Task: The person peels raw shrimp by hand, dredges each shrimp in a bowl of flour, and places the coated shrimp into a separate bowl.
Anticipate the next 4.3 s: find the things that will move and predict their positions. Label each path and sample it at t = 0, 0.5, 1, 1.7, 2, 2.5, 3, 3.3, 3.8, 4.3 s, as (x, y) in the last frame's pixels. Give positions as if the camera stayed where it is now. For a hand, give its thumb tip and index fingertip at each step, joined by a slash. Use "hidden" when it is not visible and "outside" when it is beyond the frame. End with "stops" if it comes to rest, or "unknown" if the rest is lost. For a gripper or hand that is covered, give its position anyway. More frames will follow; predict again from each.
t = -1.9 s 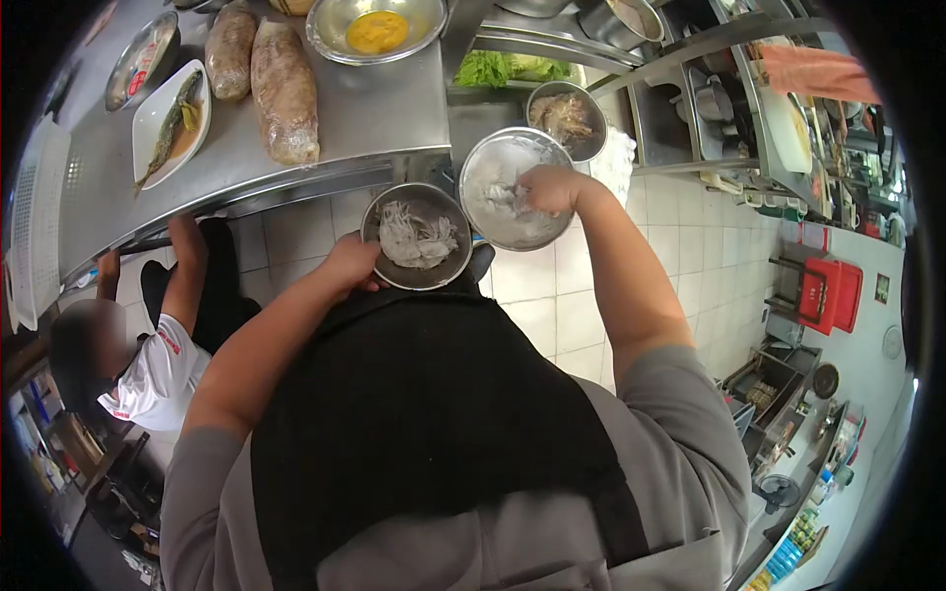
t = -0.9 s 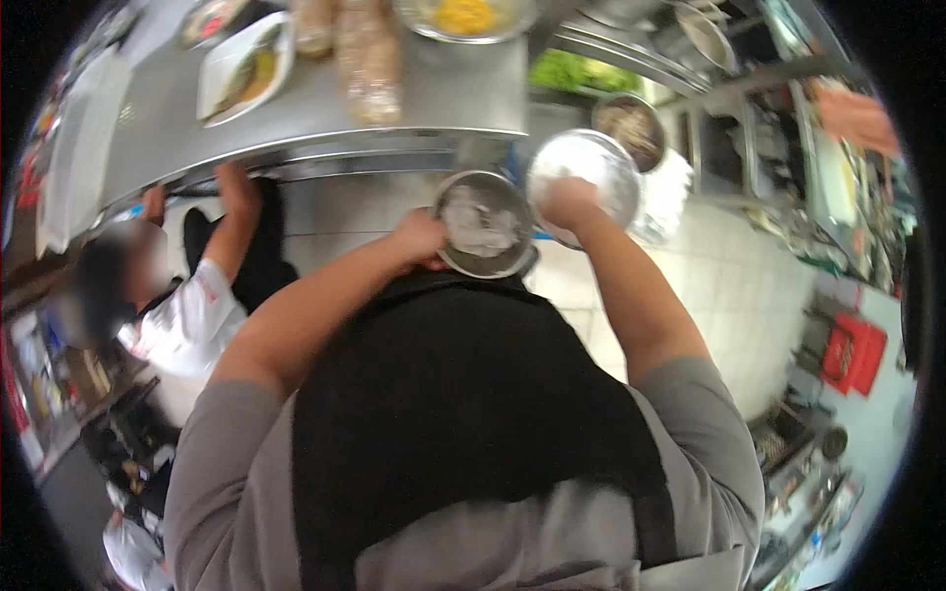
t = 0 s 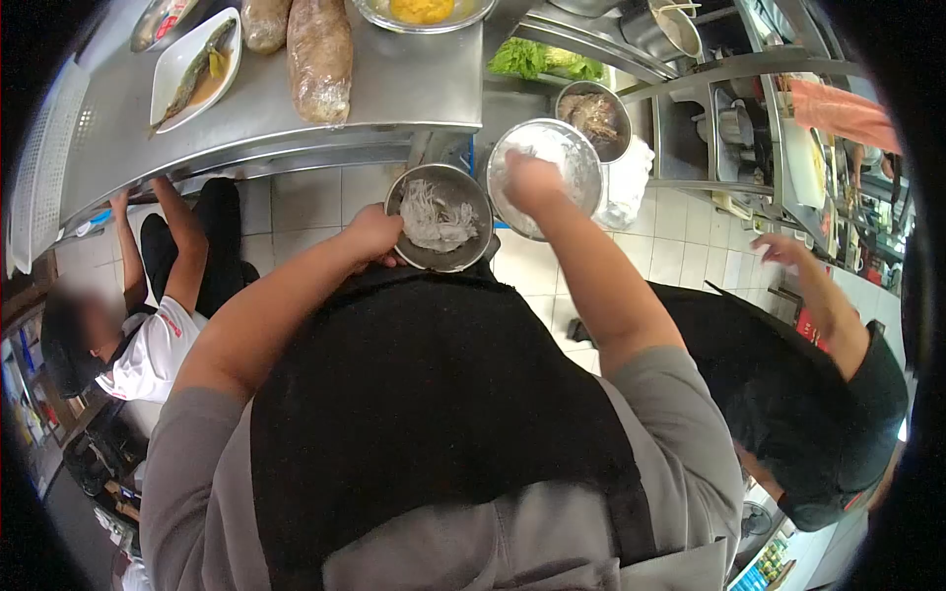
raw shrimp: (513, 163) (508, 166) (550, 193) hidden hidden hidden hidden hidden hidden hidden
raw shrimp: hidden hidden hidden hidden (588, 114) (620, 112) (524, 156) (527, 152) (510, 179) (514, 179)
right hand: (509, 184)/(515, 165) (497, 184)/(501, 171) (559, 199)/(563, 179) (522, 172)/(529, 159) (583, 123)/(600, 127) (618, 128)/(621, 124) (511, 176)/(523, 161) (509, 184)/(514, 169) (497, 192)/(507, 181) (502, 205)/(524, 185)

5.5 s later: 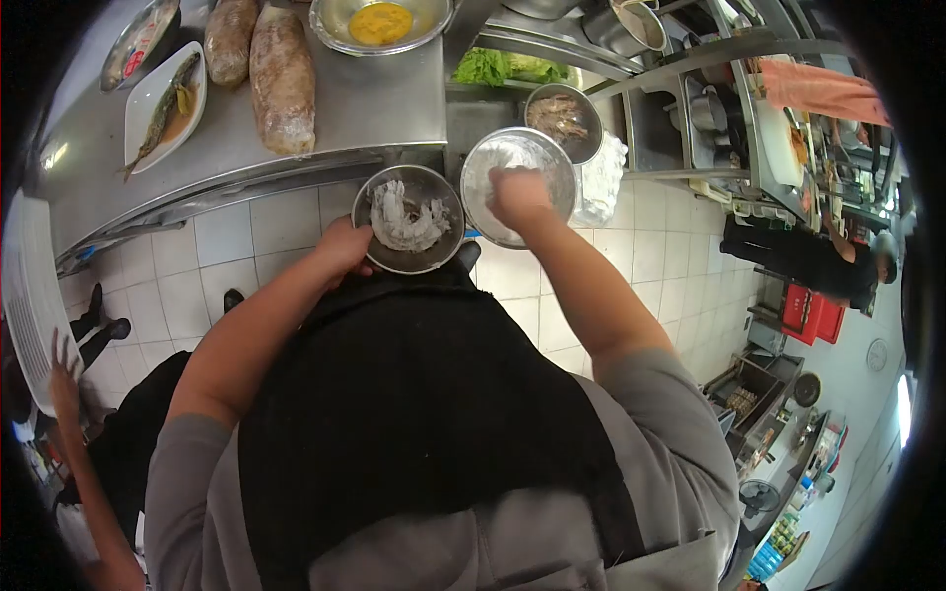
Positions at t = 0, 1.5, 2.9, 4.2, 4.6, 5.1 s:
raw shrimp: (503, 174) (383, 210) hidden hidden hidden hidden
raw shrimp: hidden hidden (554, 125) (485, 173) (496, 173) (496, 190)
left hand: (370, 231)/(378, 231) (350, 236)/(358, 234) (362, 228)/(370, 228) (368, 232)/(374, 233) stops
right hand: (497, 198)/(500, 186) (431, 245)/(422, 226) (558, 133)/(571, 122) (486, 196)/(495, 182) (494, 191)/(505, 165) (502, 198)/(501, 196)

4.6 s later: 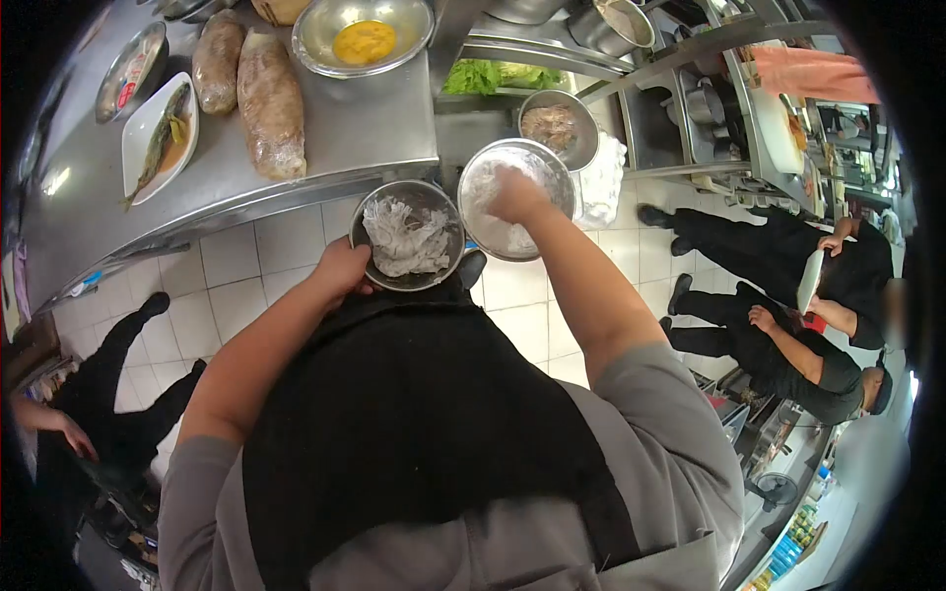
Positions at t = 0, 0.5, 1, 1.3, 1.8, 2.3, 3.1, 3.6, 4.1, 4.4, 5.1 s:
raw shrimp: (492, 183) (494, 200) (481, 205) (479, 202) (500, 195) (485, 197) (525, 195) (401, 222) hidden hidden hidden
right hand: (491, 202)/(502, 175) (500, 208)/(499, 206) (482, 217)/(488, 206) (477, 219)/(481, 207) (507, 201)/(507, 187) (478, 215)/(486, 204) (524, 209)/(534, 185) (423, 248)/(421, 224) (480, 197)/(471, 185) (572, 136)/(570, 130) (532, 137)/(541, 144)

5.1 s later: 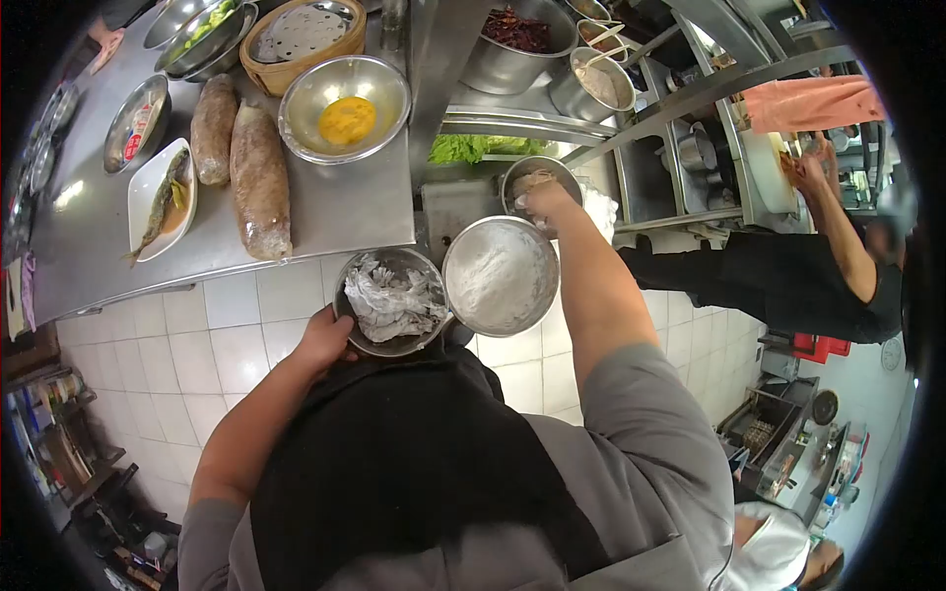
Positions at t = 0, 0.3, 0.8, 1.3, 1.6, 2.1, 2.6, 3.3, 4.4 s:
raw shrimp: (529, 186) (557, 205) (480, 259) (474, 271) (476, 260) (483, 267) (470, 278) (460, 278) (410, 293)
right hand: (517, 204)/(528, 210) (562, 238)/(569, 229) (491, 286)/(503, 260) (469, 277)/(465, 267) (478, 281)/(494, 253) (479, 282)/(485, 275) (474, 297)/(478, 283) (456, 293)/(460, 279) (433, 305)/(430, 292)

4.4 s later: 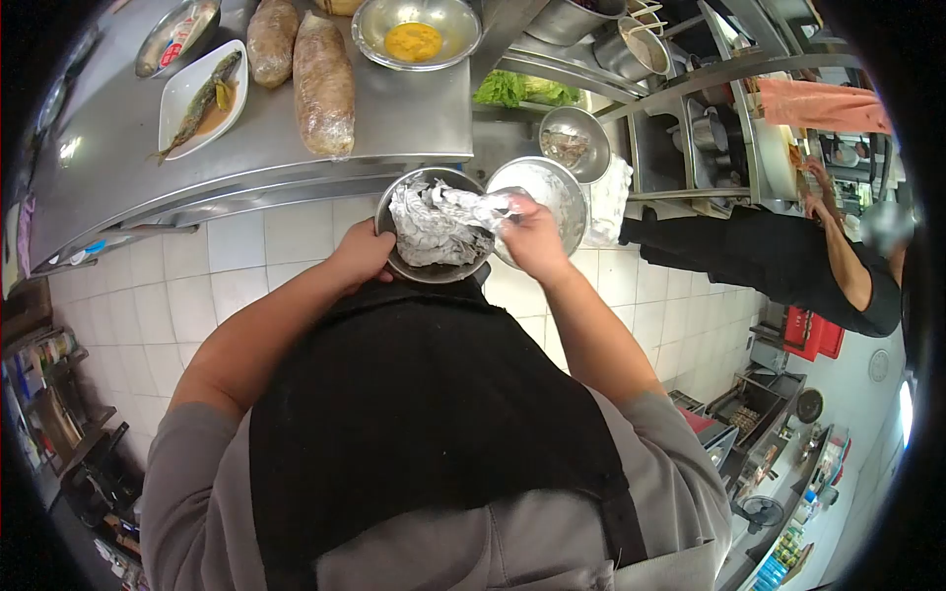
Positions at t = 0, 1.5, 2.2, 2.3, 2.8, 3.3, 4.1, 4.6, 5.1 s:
raw shrimp: hidden (603, 150) (513, 204) (511, 203) (497, 199) (497, 206) (502, 198) (518, 200) (504, 206)
right hand: (487, 219)/(485, 207) (614, 144)/(613, 143) (543, 230)/(551, 221) (525, 245)/(532, 234) (484, 212)/(508, 195) (491, 225)/(509, 202) (496, 209)/(507, 204) (516, 213)/(526, 199) (506, 221)/(510, 207)

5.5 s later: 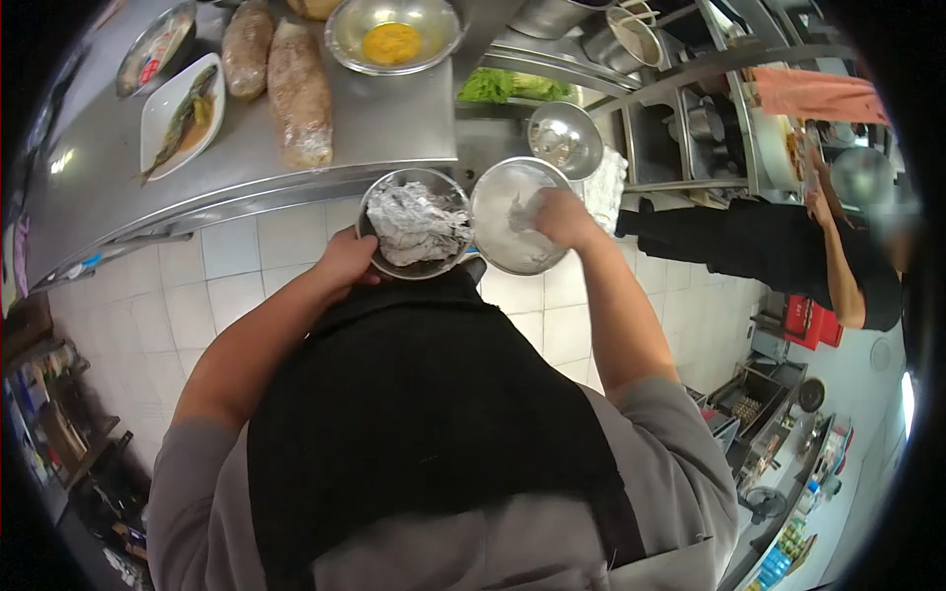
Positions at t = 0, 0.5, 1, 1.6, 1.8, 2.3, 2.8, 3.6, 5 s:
raw shrimp: (525, 214) (398, 216) hidden hidden hidden hidden hidden hidden hidden
raw shrimp: hidden hidden hidden (557, 141) (575, 139) (504, 186) (508, 209) (506, 202) (511, 209)
right hand: (531, 222)/(537, 206) (417, 258)/(419, 234) (569, 156)/(568, 148) (551, 157)/(563, 142) (574, 156)/(581, 136) (496, 232)/(512, 195) (509, 218)/(513, 196) (501, 231)/(505, 221) (506, 217)/(510, 204)

